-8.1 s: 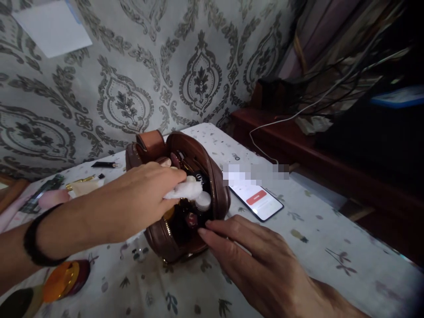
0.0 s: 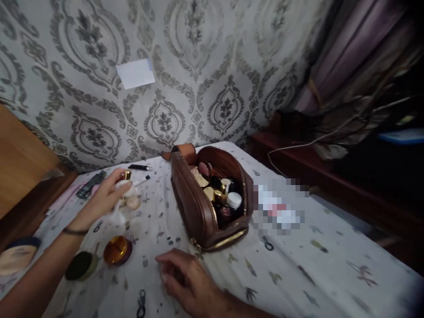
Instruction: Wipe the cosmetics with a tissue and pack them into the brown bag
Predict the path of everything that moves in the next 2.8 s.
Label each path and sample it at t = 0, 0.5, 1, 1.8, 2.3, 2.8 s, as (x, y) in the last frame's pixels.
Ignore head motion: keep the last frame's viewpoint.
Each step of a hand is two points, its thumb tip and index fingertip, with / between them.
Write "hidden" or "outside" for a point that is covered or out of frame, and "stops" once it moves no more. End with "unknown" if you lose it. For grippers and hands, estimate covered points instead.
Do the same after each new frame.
white tissue: (123, 201) (150, 272) (141, 282) (141, 307) (167, 293) (148, 287)
gold lipstick: (126, 175) (155, 290) (169, 269) (169, 258) (171, 309) (166, 304)
left hand: (130, 183)/(133, 174) (148, 247)/(147, 263) (150, 245)/(138, 265) (159, 250)/(166, 244) (169, 268)/(170, 277) (149, 250)/(154, 260)
right hand: (164, 279)/(155, 265) (170, 278)/(155, 284) (159, 292)/(167, 273) (164, 274)/(163, 250) (164, 275)/(173, 264) (154, 302)/(161, 287)

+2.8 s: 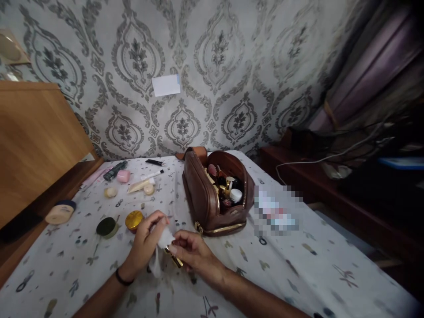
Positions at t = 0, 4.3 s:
left hand: (166, 217)/(168, 227) (213, 234)/(218, 235)
right hand: (169, 246)/(171, 247) (236, 208)/(232, 214)

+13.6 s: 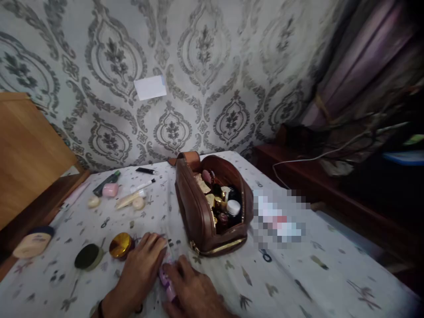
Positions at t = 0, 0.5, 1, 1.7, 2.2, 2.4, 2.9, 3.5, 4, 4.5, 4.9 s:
white tissue: (159, 243) (156, 248) (154, 241) (141, 260) (104, 219) (96, 201) (98, 200) (70, 258) (112, 253) (167, 277) (132, 247)
pink and purple cosmetic tube: (166, 279) (168, 270) (163, 264) (164, 255) (153, 255) (154, 255) (155, 252) (153, 263) stops
green bottle: (106, 184) (106, 184) (106, 184) (106, 184) (106, 184) (106, 184) (111, 177) (123, 222) (144, 270) (138, 247) (139, 287)
left hand: (164, 248)/(168, 247) (156, 253)/(160, 239) (157, 241)/(157, 233) (152, 230)/(157, 230) (110, 192)/(114, 191) (103, 181)/(100, 179) (109, 181)/(107, 181) (104, 239)/(120, 217) (129, 254)/(139, 233) (166, 276)/(173, 256) (138, 244)/(129, 220)
right hand: (169, 311)/(162, 269) (173, 291)/(165, 263) (165, 286)/(161, 265) (175, 270)/(166, 253) (169, 268)/(157, 255) (167, 267)/(159, 256) (168, 264)/(162, 254) (161, 254)/(164, 228) (153, 259)/(159, 275) (153, 278)/(162, 276) (144, 283)/(155, 283)

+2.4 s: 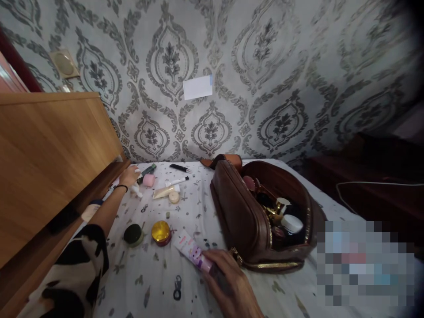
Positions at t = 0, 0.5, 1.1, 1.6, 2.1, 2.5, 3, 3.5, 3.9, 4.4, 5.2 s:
white tissue: (136, 189) (136, 188) (128, 235) (163, 240) (218, 281) (181, 240) (160, 229) (184, 257) (167, 235) (176, 244) (160, 257)
pink and purple cosmetic tube: (193, 253) (194, 251) (196, 261) stops
green bottle: (147, 172) (149, 170) (171, 213) (195, 265) (190, 241) (193, 281) (170, 278) (186, 276) (177, 279) (188, 289) (176, 276)
left hand: (143, 172)/(140, 170) (147, 173)/(145, 173) (156, 225)/(165, 208) (181, 246)/(185, 228) (217, 280)/(224, 261) (188, 238)/(179, 213) (155, 219)/(157, 230) (198, 270)/(181, 217) (168, 229)/(170, 224) (188, 256)/(180, 220) (161, 224)/(166, 220)
right hand: (207, 269)/(199, 255) (207, 267)/(201, 255) (210, 255)/(208, 228) (205, 258)/(203, 275) (205, 277)/(208, 277) (202, 280)/(201, 282) (172, 313)/(178, 282) (201, 283)/(194, 291) (180, 304)/(181, 286) (199, 283)/(193, 309) (190, 291)/(189, 293)

